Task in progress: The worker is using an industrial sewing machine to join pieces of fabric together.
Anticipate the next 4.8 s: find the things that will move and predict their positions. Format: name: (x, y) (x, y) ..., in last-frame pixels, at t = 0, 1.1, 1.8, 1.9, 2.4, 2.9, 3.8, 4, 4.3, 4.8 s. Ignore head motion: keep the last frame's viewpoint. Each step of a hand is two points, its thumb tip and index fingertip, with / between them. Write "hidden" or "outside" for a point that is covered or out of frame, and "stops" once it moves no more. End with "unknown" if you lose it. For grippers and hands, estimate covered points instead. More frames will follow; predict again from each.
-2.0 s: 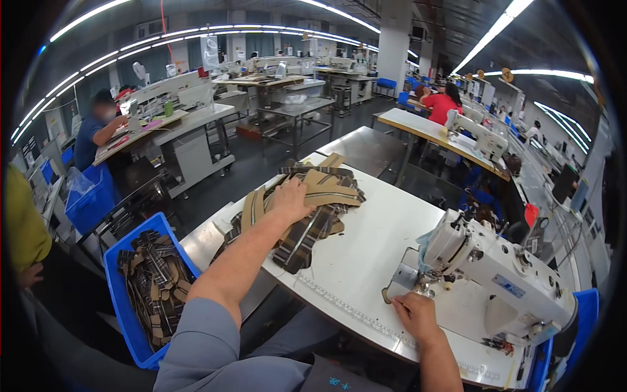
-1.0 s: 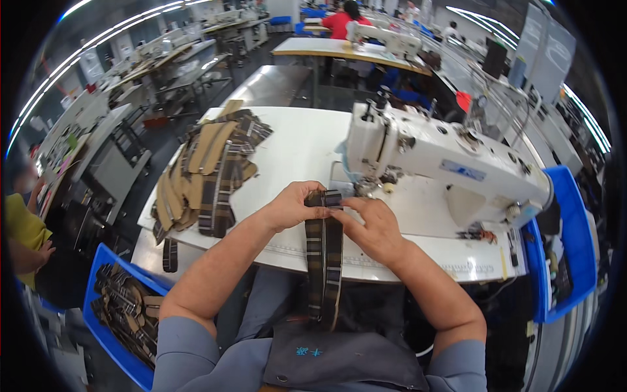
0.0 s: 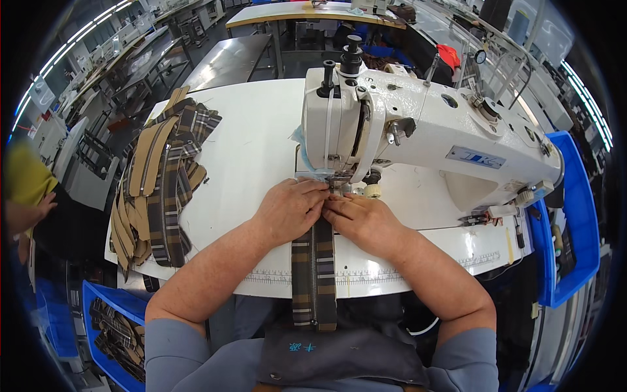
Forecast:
plaid zipper fabric strip: (313, 263) (311, 261) (315, 256) (316, 252) (318, 216) (316, 180) (257, 183) (290, 277) (294, 274) (317, 267)
left hand: (317, 206)/(324, 195) (325, 202)/(324, 193) (320, 212)/(322, 198) (320, 213)/(322, 199) (320, 206)/(322, 194) (321, 206)/(321, 195) (326, 197)/(322, 195) (336, 209)/(329, 201) (318, 191)/(311, 178) (325, 196)/(318, 185)
right hand: (340, 225)/(329, 213) (338, 220)/(341, 206) (330, 231)/(337, 203) (331, 231)/(338, 204) (331, 229)/(337, 202) (336, 220)/(338, 203) (338, 220)/(341, 211) (333, 230)/(346, 211) (331, 215)/(339, 207) (336, 220)/(339, 209)

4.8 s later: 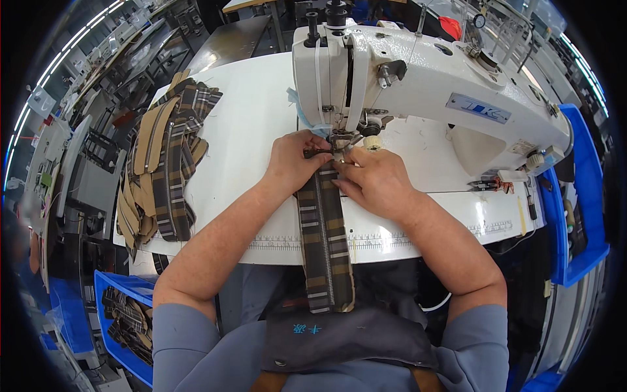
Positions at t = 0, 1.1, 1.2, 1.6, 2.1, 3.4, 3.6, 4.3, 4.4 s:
plaid zipper fabric strip: (322, 233) (322, 226) (323, 215) (322, 185) (314, 150) (230, 87) (228, 94) stops
plaid zipper fabric strip: (171, 178) (171, 178) (171, 178) (171, 178) (171, 178) (171, 178) (173, 173) (306, 251) (307, 247)
left hand: (329, 161)/(321, 151) (320, 185)/(327, 157) (321, 187)/(328, 159) (323, 188)/(325, 159) (319, 185)/(326, 160) (245, 117)/(243, 107) (195, 129)/(182, 125) (337, 201)/(327, 190) (335, 168)/(323, 155)
right hand: (340, 184)/(343, 172) (339, 187)/(341, 165) (340, 187)/(342, 164) (339, 187)/(342, 166) (337, 185)/(337, 163) (341, 179)/(338, 160) (344, 179)/(340, 161) (333, 177)/(340, 184) (331, 177)/(338, 185)

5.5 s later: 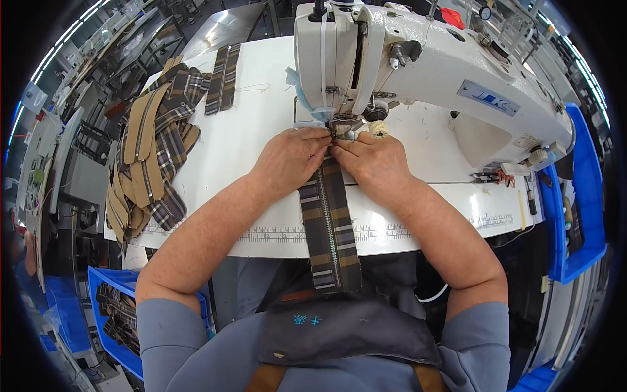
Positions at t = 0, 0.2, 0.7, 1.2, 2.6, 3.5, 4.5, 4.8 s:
plaid zipper fabric strip: (327, 218) (327, 216) (322, 191) (321, 159) (273, 112) (255, 203) (316, 218) (316, 218)
left hand: (322, 150)/(326, 140) (321, 149)/(326, 140) (322, 161)/(325, 143) (322, 164)/(324, 145) (292, 178)/(284, 142) (261, 220)/(267, 205) (325, 185)/(325, 145) (324, 181)/(325, 143)
right hand: (347, 163)/(339, 152) (343, 163)/(338, 151) (337, 174)/(339, 149) (336, 178)/(342, 155) (337, 169)/(337, 153) (341, 162)/(338, 150) (340, 172)/(341, 152) (338, 172)/(340, 151)

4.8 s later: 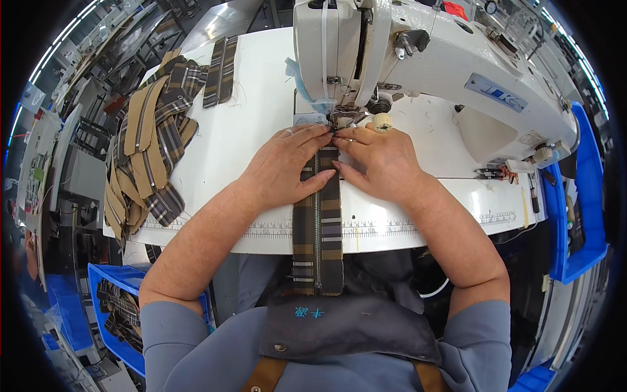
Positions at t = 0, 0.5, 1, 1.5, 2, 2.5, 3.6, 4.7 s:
plaid zipper fabric strip: (317, 213) (323, 174) (320, 145) (312, 111) (307, 71) (213, 72) (215, 77) (215, 77)
plaid zipper strip with tan backing: (143, 117) (143, 117) (143, 117) (143, 117) (143, 117) (143, 117) (92, 104) (311, 214)
left hand: (326, 175)/(327, 137) (326, 176)/(328, 135) (322, 175)/(326, 138) (315, 157)/(322, 136) (306, 130)/(321, 120) (217, 111)/(220, 102) (71, 105)/(61, 98) (325, 155)/(328, 143)

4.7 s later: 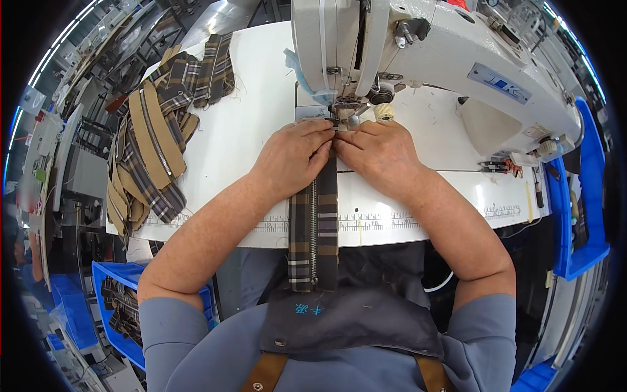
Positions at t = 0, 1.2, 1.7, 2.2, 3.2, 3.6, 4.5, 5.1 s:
plaid zipper strip with tan backing: (313, 208) (322, 167) (321, 139) (303, 122) (244, 183) (308, 217) (320, 210) (318, 208)
left hand: (327, 148)/(330, 136) (328, 149)/(333, 131) (313, 136)/(318, 125) (304, 123)/(308, 109) (214, 247)/(222, 222) (276, 192)/(286, 185) (326, 169)/(331, 137) (329, 159)/(330, 130)
right hand: (349, 157)/(346, 147) (341, 163)/(348, 141) (326, 162)/(339, 148) (321, 156)/(334, 146) (334, 158)/(335, 147) (341, 155)/(333, 143) (343, 162)/(344, 138) (345, 157)/(346, 136)

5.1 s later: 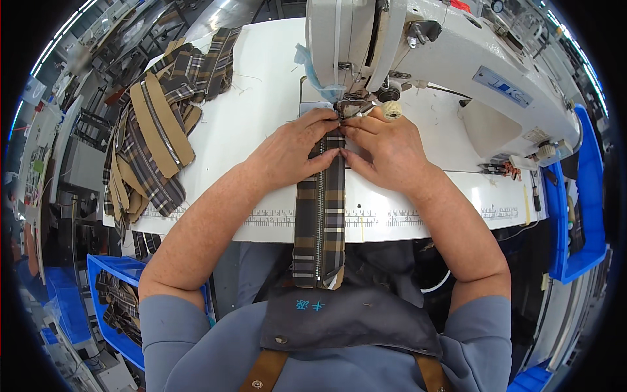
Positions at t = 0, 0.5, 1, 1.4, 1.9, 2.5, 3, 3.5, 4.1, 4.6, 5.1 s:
plaid zipper strip with tan backing: (319, 204) (363, 179) (381, 153) (362, 120) (331, 93) (317, 78) (315, 69) (280, 70) (247, 57) stops
tan zipper fabric strip: (160, 124) (160, 124) (160, 124) (160, 124) (160, 124) (160, 124) (160, 124) (160, 124) (160, 124) (166, 119) (181, 152)
left hand: (332, 155)/(333, 127) (351, 140)/(349, 121) (362, 143)/(352, 127) (359, 149)/(347, 129) (343, 155)/(343, 128) (326, 150)/(333, 129) (330, 132)/(330, 103) (278, 117)/(288, 97) (173, 81)/(152, 78) (174, 95)/(137, 105) (196, 82)/(193, 65)
right hand: (348, 154)/(350, 133) (363, 138)/(356, 122) (375, 128)/(362, 110) (373, 132)/(360, 113) (359, 139)/(356, 125) (356, 144)/(349, 129) (354, 144)/(352, 127) (354, 143)/(349, 130) (355, 144)/(349, 129) (353, 143)/(348, 130) (351, 152)/(345, 137)

